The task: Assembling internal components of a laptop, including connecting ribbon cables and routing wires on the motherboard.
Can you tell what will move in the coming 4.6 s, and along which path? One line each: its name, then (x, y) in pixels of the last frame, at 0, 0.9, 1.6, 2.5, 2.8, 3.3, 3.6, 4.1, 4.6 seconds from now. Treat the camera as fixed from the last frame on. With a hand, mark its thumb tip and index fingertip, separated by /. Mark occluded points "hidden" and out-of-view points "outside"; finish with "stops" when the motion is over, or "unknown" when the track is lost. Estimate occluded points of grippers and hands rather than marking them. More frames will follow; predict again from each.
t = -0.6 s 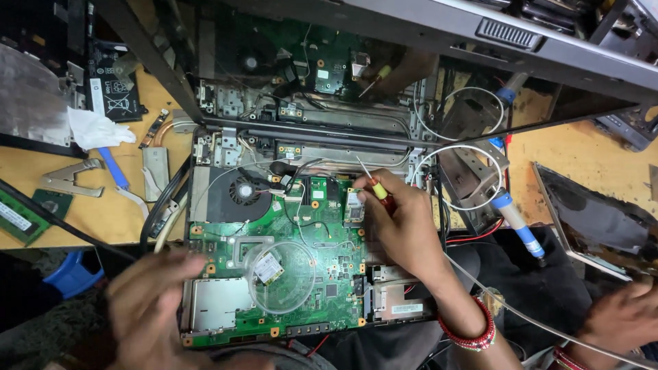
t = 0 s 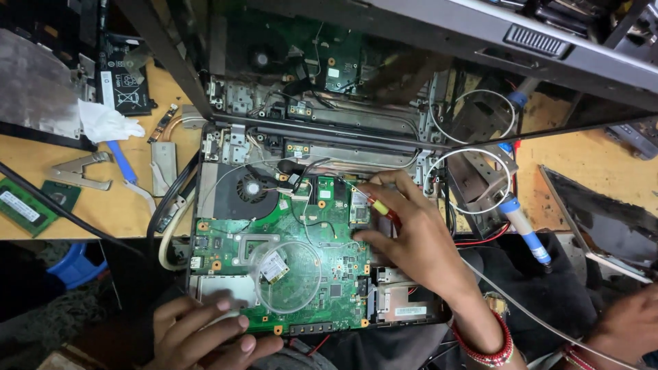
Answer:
red and yellow screwdriver: (382, 210) (376, 212) (343, 294) (312, 284) (322, 289) (344, 275) (363, 266) (382, 256) (424, 222)
clear plastic cup with screws: (287, 275) (287, 275) (293, 289) (294, 294) (295, 293) (297, 282) (286, 274) (288, 284) (288, 284)
small wireless card with white label: (272, 267) (272, 267) (270, 272) (270, 277) (275, 278) (286, 305) (302, 292) (313, 288) (361, 240)
left hand: (284, 343)/(248, 336) outside/(243, 322) (279, 301)/(283, 253) (284, 304)/(286, 258) (285, 307)/(288, 259) (277, 304)/(289, 238) (280, 312)/(281, 220) (297, 331)/(325, 243) (318, 237)/(325, 213)
right hand: (354, 235)/(359, 184) (359, 230)/(355, 192) (350, 303)/(337, 290) (323, 298)/(320, 298) (334, 292)/(334, 287) (372, 265)/(371, 258) (390, 255)/(391, 247) (409, 242)/(411, 228) (455, 216)/(459, 206)

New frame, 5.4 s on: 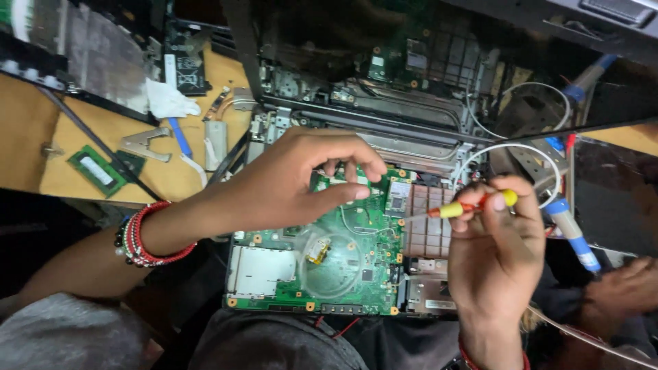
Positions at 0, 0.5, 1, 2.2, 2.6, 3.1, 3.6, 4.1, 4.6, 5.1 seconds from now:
red and yellow screwdriver: (459, 209) (341, 260) (329, 259) (397, 258) (467, 241) outside outside hidden hidden hidden
small wireless card with white label: (318, 250) (308, 245) (310, 247) (328, 259) (312, 227) (240, 189) (286, 198) (404, 265) (426, 227) (420, 228)
left hand: (369, 192)/(382, 180) (299, 315)/(344, 203) (309, 300)/(346, 207) (333, 311)/(361, 237) (320, 267)/(352, 214) (209, 182)/(239, 143) (321, 222)/(313, 186) (412, 293)/(432, 260) (423, 218)/(434, 210) (417, 224)/(419, 223)
right hand: (489, 201)/(492, 187) (354, 272)/(359, 265) (337, 274)/(338, 270) (432, 260)/(436, 254) (496, 274)/(490, 263) outside outside (430, 286)/(431, 255) (433, 237)/(437, 224) (419, 245)/(431, 224)

